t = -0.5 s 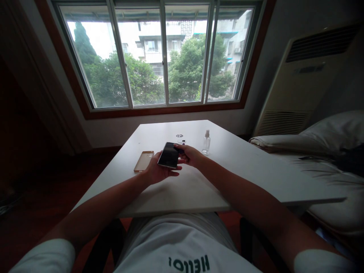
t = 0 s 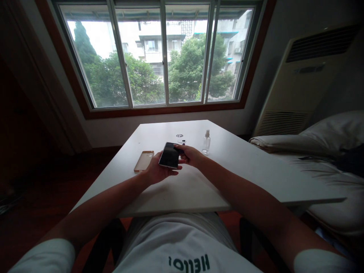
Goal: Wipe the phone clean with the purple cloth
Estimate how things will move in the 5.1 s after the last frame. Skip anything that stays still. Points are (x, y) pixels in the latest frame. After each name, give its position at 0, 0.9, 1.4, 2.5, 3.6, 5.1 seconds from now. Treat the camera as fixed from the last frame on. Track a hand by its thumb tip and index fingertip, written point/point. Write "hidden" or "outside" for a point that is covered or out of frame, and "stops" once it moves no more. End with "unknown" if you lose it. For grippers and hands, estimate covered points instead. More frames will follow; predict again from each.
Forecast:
right hand: (175, 145)/(177, 149) (175, 145)/(176, 149) (175, 146)/(176, 150) (183, 143)/(182, 142) (180, 144)/(180, 144) (176, 146)/(180, 145)

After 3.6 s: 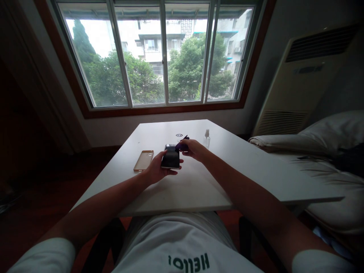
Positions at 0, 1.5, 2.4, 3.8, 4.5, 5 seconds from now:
purple cloth: (183, 145) (177, 149) (173, 150) (169, 158) (179, 143) (177, 143)
left hand: (168, 151)/(179, 154) (170, 153)/(176, 154) (167, 149)/(176, 155) (164, 151)/(166, 155) unknown
right hand: (179, 143)/(179, 143) (175, 145)/(179, 145) (170, 147)/(176, 155) (166, 153)/(175, 157) (175, 142)/(179, 150) (174, 143)/(176, 143)

